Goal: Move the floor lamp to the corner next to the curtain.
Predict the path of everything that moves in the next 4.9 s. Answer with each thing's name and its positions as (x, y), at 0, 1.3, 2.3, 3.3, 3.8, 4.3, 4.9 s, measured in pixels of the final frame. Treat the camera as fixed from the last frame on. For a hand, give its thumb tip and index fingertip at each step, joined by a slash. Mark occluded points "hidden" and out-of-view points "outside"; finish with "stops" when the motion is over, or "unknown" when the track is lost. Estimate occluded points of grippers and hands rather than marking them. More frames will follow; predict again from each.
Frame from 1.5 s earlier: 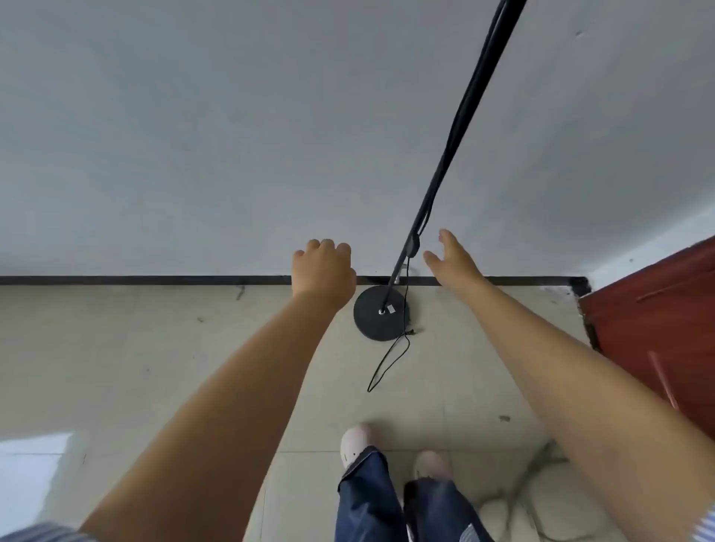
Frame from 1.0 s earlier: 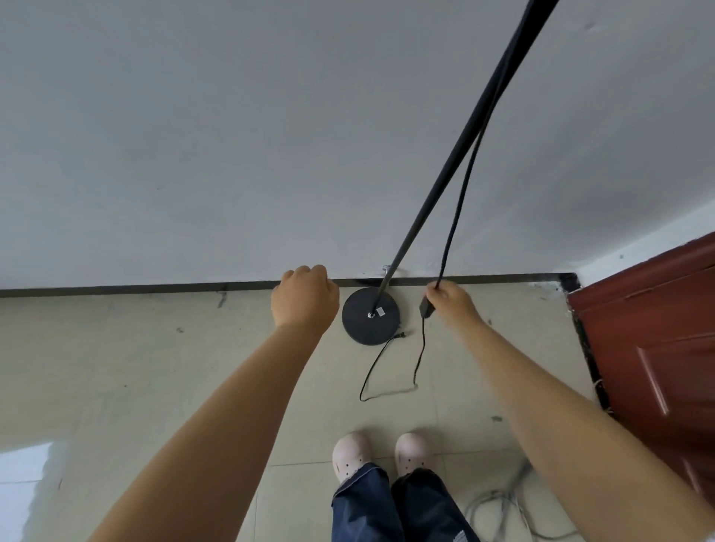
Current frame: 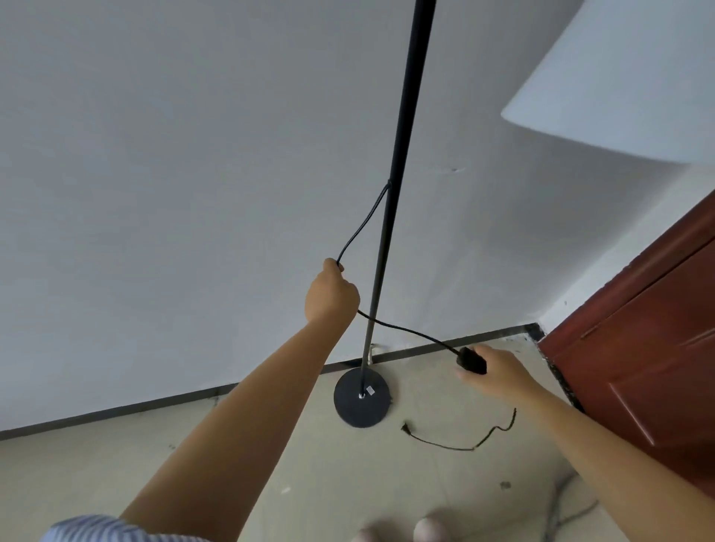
black floor lamp with white shade: (392, 201) (295, 209) (63, 333) hidden hidden hidden hidden
black power cord with inline switch: (470, 360) (319, 281) (193, 386) outside outside hidden hidden
left hand: (339, 286)/(336, 271) (277, 136)/(264, 136) outside unknown
right hand: (456, 372)/(466, 369) (314, 264)/(314, 267) (171, 377)/(186, 372) outside unknown

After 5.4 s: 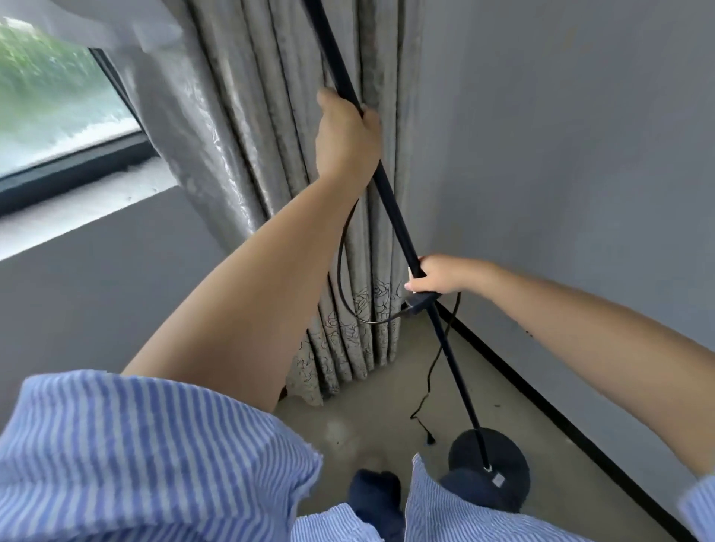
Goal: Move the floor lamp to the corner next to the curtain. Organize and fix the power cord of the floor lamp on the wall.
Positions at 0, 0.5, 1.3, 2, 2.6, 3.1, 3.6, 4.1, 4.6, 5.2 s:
black floor lamp with white shade: (391, 207) (383, 193) (380, 186) (418, 195) (467, 157) stops
black power cord with inline switch: (419, 301) (405, 252) (395, 235) (471, 257) (558, 273) (580, 286) (663, 351) (645, 389) (594, 314) (534, 270)
left hand: (358, 110)/(336, 99) (349, 112)/(326, 101) (353, 117)/(365, 118) (401, 138)/(371, 135) (460, 224)/(458, 202) (529, 289)/(551, 243) (637, 345)/(651, 316) (572, 353)/(567, 342) (556, 303)/(544, 307) (517, 262)/(515, 262)
right hand: (403, 287)/(422, 289) (393, 242)/(410, 243) (386, 224)/(387, 223) (476, 267)/(469, 262) (548, 280)/(539, 264) (598, 308)/(587, 317) outside/(699, 412) outside (667, 317)/(664, 325) (562, 270)/(551, 275)

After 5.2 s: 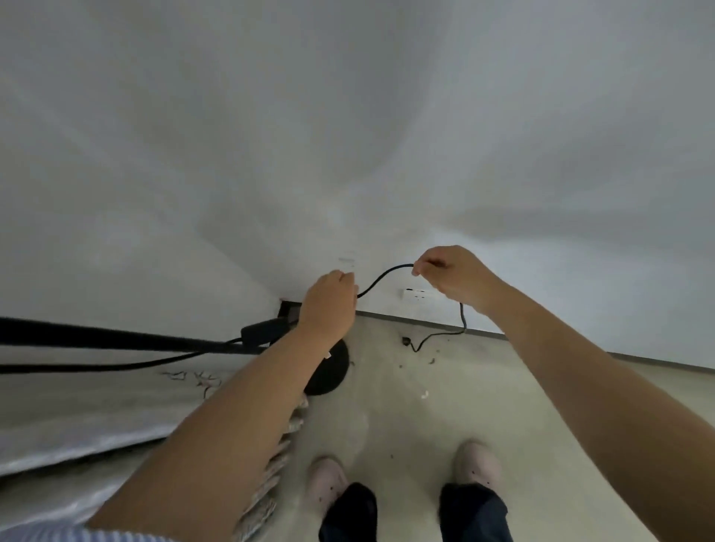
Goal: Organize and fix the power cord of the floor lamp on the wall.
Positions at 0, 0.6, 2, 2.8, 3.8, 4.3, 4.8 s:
black power cord with inline switch: (382, 276) (348, 274) (362, 268) (458, 273) (465, 269) (485, 271) (471, 243)
left hand: (352, 276)/(350, 269) (331, 271)/(326, 280) (332, 267)/(340, 266) (432, 267)/(439, 264) (452, 270)/(452, 263) (450, 265)/(460, 268) (476, 298)/(475, 300)
right hand: (420, 261)/(410, 277) (361, 269)/(365, 257) (387, 279)/(379, 269) (483, 280)/(481, 283) (488, 260)/(492, 258) (501, 274)/(502, 279) (506, 305)/(498, 311)

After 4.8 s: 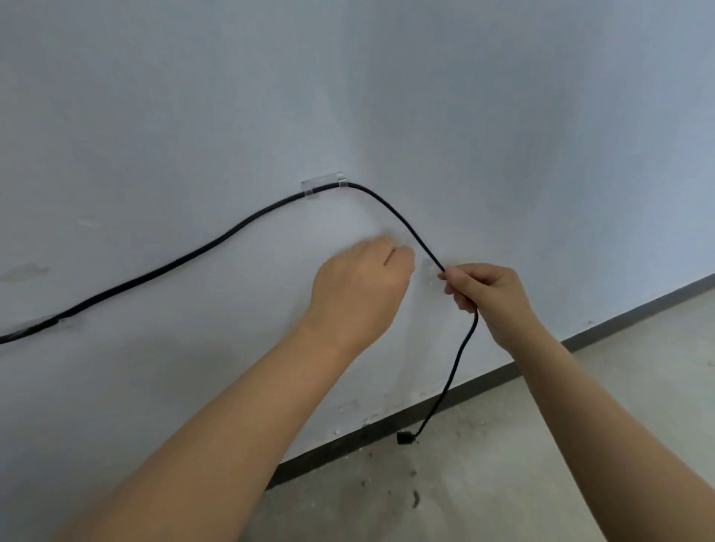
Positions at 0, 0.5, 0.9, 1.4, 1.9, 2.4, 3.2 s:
black power cord with inline switch: (324, 188) (361, 204) (372, 211) (358, 197) (406, 244) (402, 332) (390, 354)
left hand: (388, 273)/(388, 275) (423, 260)/(414, 283) (417, 257)/(414, 270) (413, 260)/(411, 261) (340, 336)/(348, 322) (331, 482)/(328, 462) (327, 422)/(330, 427)
right hand: (443, 268)/(439, 279) (433, 277)/(447, 304) (444, 272)/(451, 284) (422, 307)/(419, 326) (406, 340)/(400, 340) (365, 410)/(369, 422) (356, 389)/(364, 399)

